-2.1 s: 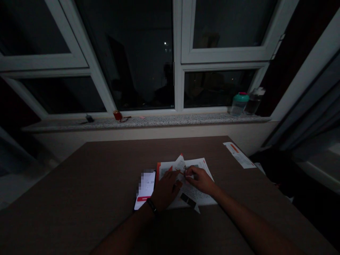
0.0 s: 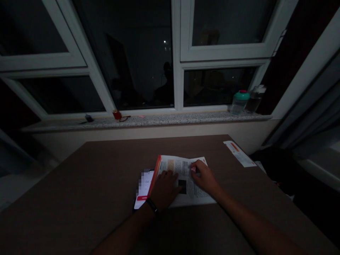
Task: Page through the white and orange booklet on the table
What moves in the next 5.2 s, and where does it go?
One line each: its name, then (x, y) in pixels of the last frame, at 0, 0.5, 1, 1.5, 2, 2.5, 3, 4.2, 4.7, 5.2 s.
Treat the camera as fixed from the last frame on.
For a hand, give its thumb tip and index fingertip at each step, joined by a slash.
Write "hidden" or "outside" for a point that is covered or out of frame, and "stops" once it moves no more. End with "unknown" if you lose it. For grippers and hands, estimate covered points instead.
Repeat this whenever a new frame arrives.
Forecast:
left hand: (180, 188)/(180, 175) (177, 186)/(179, 175) (177, 187)/(179, 175) (177, 186)/(179, 175) (180, 189)/(180, 175) (180, 188)/(181, 175) (177, 184)/(178, 175) (182, 191)/(183, 177) (184, 192)/(187, 180) (182, 190)/(185, 173)
right hand: (194, 171)/(192, 170) (195, 171)/(194, 168) (196, 169)/(194, 168) (195, 168)/(194, 167) (194, 169)/(192, 166) (193, 169)/(192, 170) (196, 169)/(196, 172) (198, 169)/(196, 164) (190, 169)/(188, 162) (191, 168)/(188, 164)

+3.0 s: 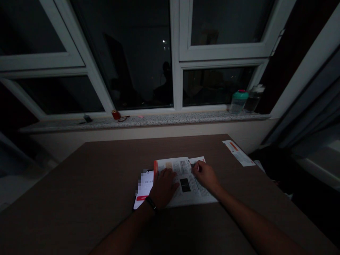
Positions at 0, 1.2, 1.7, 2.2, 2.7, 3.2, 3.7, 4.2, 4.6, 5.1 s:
small pink paper cutter: hidden (198, 165) (190, 165) (191, 165) (199, 164) (196, 166) (191, 167) (186, 167) (188, 166) hidden
left hand: (176, 184)/(177, 175) (181, 190)/(182, 177) (184, 192)/(186, 179) (181, 190)/(184, 173) (177, 186)/(177, 173) (178, 187)/(179, 172) (181, 189)/(183, 175) (182, 189)/(184, 171) (182, 191)/(186, 175) (179, 186)/(181, 177)
right hand: (196, 169)/(196, 172) (197, 168)/(195, 164) (190, 169)/(187, 162) (191, 167)/(187, 163) (197, 167)/(195, 164) (197, 171)/(191, 164) (191, 172)/(186, 164) (191, 167)/(185, 160) (188, 171)/(184, 161) (189, 179)/(183, 166)

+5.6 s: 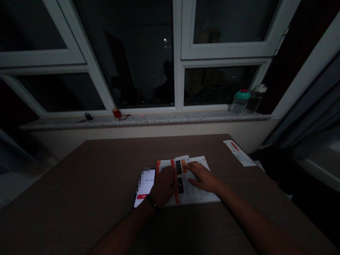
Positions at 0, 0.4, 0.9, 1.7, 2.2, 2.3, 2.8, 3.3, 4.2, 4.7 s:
left hand: (176, 182)/(178, 171) (178, 183)/(178, 170) (176, 183)/(178, 170) (176, 183)/(180, 172) (178, 186)/(180, 171) (178, 186)/(180, 171) (180, 189)/(181, 172) stops
right hand: (190, 180)/(184, 168) (189, 182)/(183, 169) (188, 182)/(182, 170) (187, 183)/(182, 170) (187, 183)/(181, 170) (187, 183)/(182, 171) (187, 182)/(181, 170) (192, 170)/(190, 164) (195, 173)/(195, 166) (195, 171)/(194, 166)

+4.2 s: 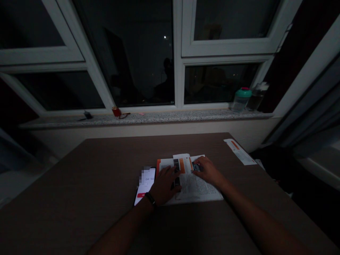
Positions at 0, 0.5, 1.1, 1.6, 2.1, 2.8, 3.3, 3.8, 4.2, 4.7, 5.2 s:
right hand: (195, 171)/(195, 165) (195, 170)/(195, 165) (196, 173)/(194, 165) (192, 171)/(191, 164) (193, 174)/(190, 163) (192, 173)/(185, 169) (192, 173)/(186, 167) (193, 173)/(188, 164) (193, 179)/(188, 164) (192, 181)/(186, 165) (190, 169)/(188, 165)

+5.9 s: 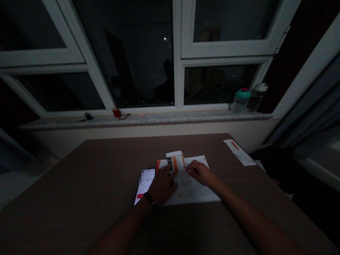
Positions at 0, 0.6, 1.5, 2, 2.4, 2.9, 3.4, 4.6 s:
small pink paper cutter: (188, 171) (187, 171) (188, 172) (189, 174) (191, 180) (192, 184) (192, 185) (188, 177)
right hand: (189, 173)/(186, 172) (189, 174)/(186, 174) (188, 175)/(191, 174) (188, 176)/(192, 175) (189, 183)/(194, 181) (192, 191)/(196, 185) (191, 191)/(197, 186) (188, 178)/(188, 177)

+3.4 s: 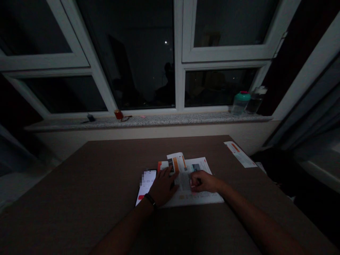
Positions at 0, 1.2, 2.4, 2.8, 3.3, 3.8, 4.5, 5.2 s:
small pink paper cutter: (193, 186) (189, 178) (189, 177) (187, 177) (187, 177) (189, 177) (187, 177) hidden
left hand: (177, 186)/(179, 173) (176, 184)/(180, 174) (177, 190)/(184, 182) (181, 192)/(185, 182) (182, 194)/(186, 179) (184, 207)/(187, 180) (182, 194)/(185, 180) (179, 186)/(182, 186)
right hand: (192, 192)/(198, 187) (189, 180)/(189, 179) (189, 179)/(190, 177) (188, 179)/(187, 177) (188, 179)/(188, 177) (188, 179)/(189, 177) (188, 179)/(192, 178) (186, 179)/(189, 180)

